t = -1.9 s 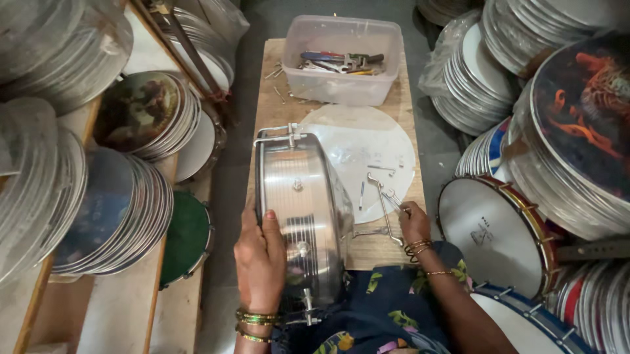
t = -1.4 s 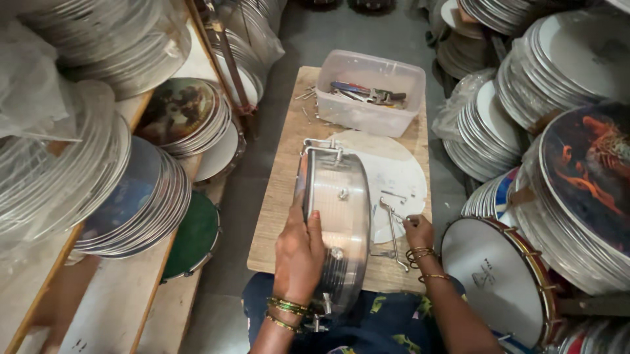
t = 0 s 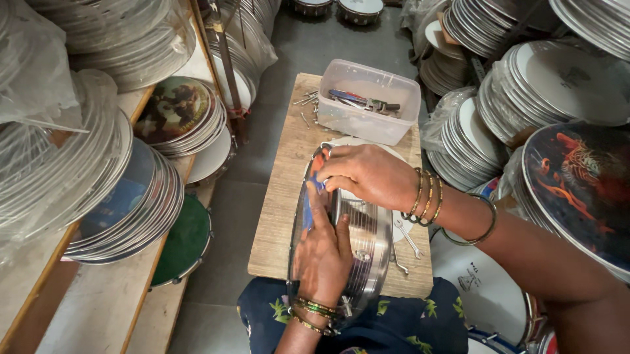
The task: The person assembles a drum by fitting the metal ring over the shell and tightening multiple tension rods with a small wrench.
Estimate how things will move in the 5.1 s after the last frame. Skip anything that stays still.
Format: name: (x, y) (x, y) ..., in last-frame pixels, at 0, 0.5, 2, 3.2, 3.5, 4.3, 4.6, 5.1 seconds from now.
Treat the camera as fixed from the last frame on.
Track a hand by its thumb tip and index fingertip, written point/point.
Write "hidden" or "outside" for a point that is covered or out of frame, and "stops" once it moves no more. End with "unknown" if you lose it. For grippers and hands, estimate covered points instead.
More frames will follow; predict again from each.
steel drum with metal ring: (343, 236) (346, 240) (338, 241) (335, 231) (343, 224) (344, 221) (347, 222) (342, 224)
hooked metal tension rod: (328, 182) (333, 178) (329, 201) (317, 209) (323, 202) (330, 198) (333, 198) (331, 204)
small metal nut: hidden hidden hidden hidden hidden hidden (388, 198) (361, 206)
left hand: (345, 218)/(304, 185) (346, 220)/(313, 181) (320, 219)/(301, 199) (311, 224)/(286, 196) (314, 216)/(290, 188) (320, 209)/(300, 183) (321, 211)/(302, 182) (321, 217)/(301, 193)
right hand: (326, 188)/(320, 179) (335, 186)/(319, 154) (336, 213)/(343, 196) (367, 216)/(367, 203) (392, 222)/(393, 218) (387, 217)/(386, 214) (390, 205)/(387, 197) (368, 210)/(363, 198)

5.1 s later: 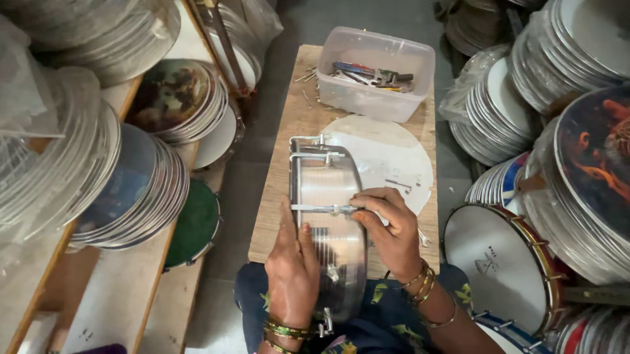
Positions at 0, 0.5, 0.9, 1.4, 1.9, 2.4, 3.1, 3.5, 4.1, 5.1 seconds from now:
steel drum with metal ring: (328, 231) (326, 235) (324, 238) (329, 241) (328, 243) (329, 248) (330, 246) stops
hooked metal tension rod: (317, 208) (318, 216) (318, 220) (319, 224) (317, 225) (318, 233) (320, 229) (317, 229) (320, 229) (318, 220)
small metal nut: (350, 208) (351, 215) (350, 218) (354, 223) (349, 224) (350, 234) (348, 229) (347, 228) (349, 230) (346, 219)
left hand: (305, 225)/(283, 199) (306, 235)/(281, 203) (306, 240)/(282, 208) (307, 244)/(285, 211) (304, 244)/(283, 213) (307, 249)/(283, 216) (311, 250)/(285, 215) (307, 249)/(283, 215) (309, 250)/(284, 217) (307, 239)/(282, 208)
right hand: (359, 212)/(353, 200) (354, 216)/(354, 209) (354, 217)/(355, 214) (353, 228)/(357, 215) (352, 227)/(351, 220) (390, 240)/(360, 217) (387, 247)/(355, 221) (385, 249)/(359, 216) (353, 231)/(352, 226) (344, 227)/(347, 214)

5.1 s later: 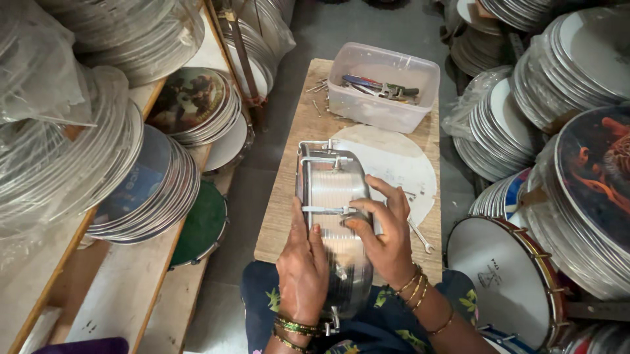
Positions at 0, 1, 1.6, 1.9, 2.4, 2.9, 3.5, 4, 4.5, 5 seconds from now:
steel drum with metal ring: (335, 231) (334, 220) (326, 230) (326, 221) (337, 204) (350, 188) (348, 196) (350, 212) (345, 222) (344, 226)
hooked metal tension rod: (326, 209) (323, 173) (321, 171) (317, 149) (335, 127) (342, 117) (345, 124) (348, 136) (343, 146) (344, 149)
hooked metal tension rod: (408, 194) (408, 194) (408, 194) (408, 194) (408, 194) (400, 186) (415, 198) (428, 201) (345, 213) (348, 214)
small metal nut: (352, 210) (350, 174) (354, 176) (340, 152) (355, 130) (360, 120) (366, 127) (368, 140) (365, 149) (366, 154)
left hand: (315, 227)/(292, 196) (317, 253)/(295, 222) (293, 254)/(285, 243) (295, 220)/(283, 205) (318, 193)/(308, 189) (329, 181)/(317, 157) (337, 189)/(321, 161) (336, 210)/(320, 175) (332, 225)/(318, 192) (324, 231)/(319, 217)
right hand: (350, 218)/(354, 206) (352, 177)/(350, 170) (360, 183)/(357, 168) (371, 207)/(374, 198) (410, 193)/(414, 190) (406, 197)/(405, 195) (409, 201)/(409, 197) (418, 211)/(413, 204) (343, 218)/(344, 211) (341, 224)/(363, 194)

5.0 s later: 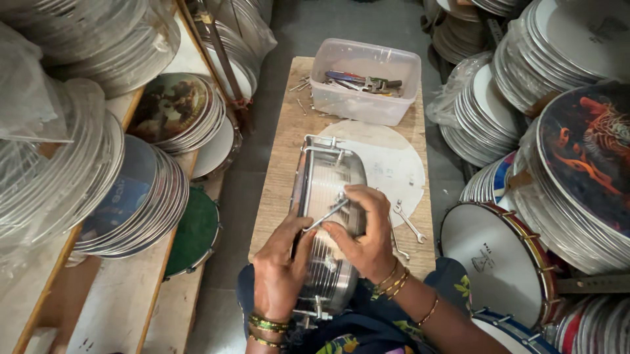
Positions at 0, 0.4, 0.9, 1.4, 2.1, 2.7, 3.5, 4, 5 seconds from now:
steel drum with metal ring: (330, 226) (328, 232) (316, 242) (310, 241) (312, 240) (310, 240) (310, 241) (308, 238) (331, 218)
hooked metal tension rod: (324, 149) (332, 152) (299, 171) (290, 173) (291, 173) (289, 172) (288, 172) (287, 171) (317, 152)
hooked metal tension rod: (326, 215) (314, 218) (295, 219) (285, 228) (285, 231) (284, 231) (290, 230) (293, 228) (325, 199)
small metal nut: (346, 152) (354, 156) (323, 170) (314, 169) (315, 170) (314, 169) (313, 169) (313, 168) (339, 152)
left hand: (309, 233)/(304, 219) (296, 226)/(293, 215) (278, 224)/(278, 216) (267, 233)/(269, 225) (267, 236)/(269, 228) (267, 233)/(269, 227) (279, 236)/(276, 223) (294, 257)/(265, 226) (315, 216)/(277, 181)
right hand: (326, 224)/(346, 193) (333, 227)/(355, 194) (318, 251)/(336, 210) (314, 250)/(329, 212) (313, 251)/(326, 219) (313, 250)/(325, 217) (311, 251)/(323, 220) (309, 250)/(319, 217) (403, 209)/(406, 200)

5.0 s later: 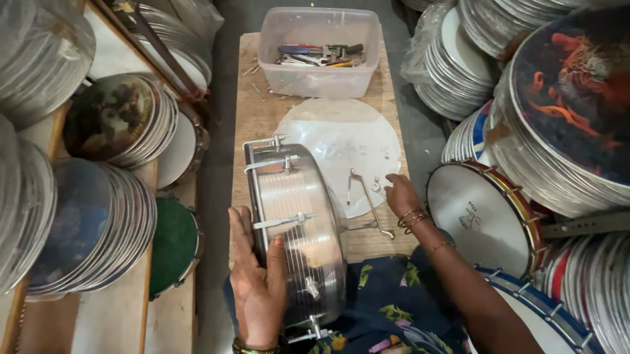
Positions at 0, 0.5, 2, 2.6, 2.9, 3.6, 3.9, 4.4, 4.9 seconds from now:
steel drum with metal ring: (295, 236) (285, 237) (272, 244) (271, 247) (274, 246) (280, 250) stops
hooked metal tension rod: (268, 163) (247, 163) (233, 175) (228, 178) (233, 177) (245, 179) stops
hooked metal tension rod: (282, 221) (264, 218) (267, 224) (261, 226) (263, 226) (269, 233) stops
small metal nut: (293, 158) (271, 156) (258, 166) (252, 169) (257, 168) (270, 170) stops
small metal nut: hidden hidden (302, 209) (296, 210) (298, 210) (302, 220) (301, 222) (293, 223) (293, 226)
left hand: (277, 236)/(227, 206) (261, 235)/(227, 226) (261, 246)/(229, 232) (255, 245)/(228, 235) (258, 247)/(228, 235) (265, 248)/(234, 235) (264, 250)/(235, 237) (259, 250)/(228, 234) (262, 253)/(236, 235)
right hand: (386, 187)/(388, 177) (388, 187)/(385, 186) (307, 207)/(302, 202) (301, 221)/(297, 201) (301, 214)/(298, 202) (318, 217)/(307, 206) (341, 232)/(309, 201) (326, 237)/(302, 211) (329, 245)/(304, 217)

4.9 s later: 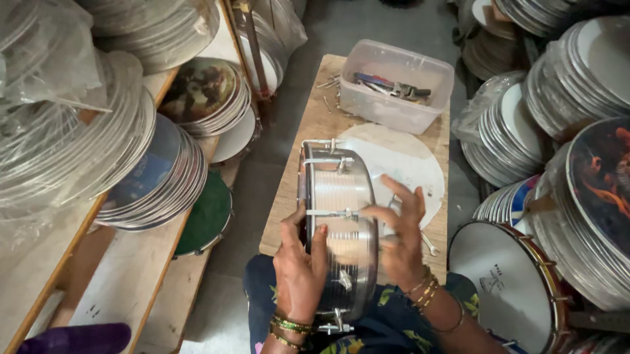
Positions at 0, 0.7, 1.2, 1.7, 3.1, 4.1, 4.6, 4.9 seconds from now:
hooked metal tension rod: (326, 160) (325, 162) (326, 162) (329, 163) (328, 164) (322, 151) (330, 145) (331, 144)
hooked metal tension rod: (330, 212) (329, 214) (330, 214) (332, 215) (332, 216) (324, 197) (326, 190) (324, 189)
small metal nut: (348, 159) (348, 161) (350, 161) (352, 163) (351, 163) (344, 150) (351, 146) (353, 144)
small metal nut: (358, 213) (357, 214) (357, 214) (359, 216) (358, 218) (349, 196) stops
left hand: (321, 231)/(301, 210) (319, 229)/(297, 208) (321, 228)/(302, 207) (324, 230)/(303, 206) (323, 232)/(300, 207) (319, 216)/(297, 195) (314, 236)/(299, 208) (312, 233)/(296, 207)
right hand: (395, 234)/(364, 211) (392, 227)/(367, 202) (394, 224)/(361, 206) (359, 223)/(362, 212) (359, 223)/(359, 213) (350, 200)/(350, 194) stops

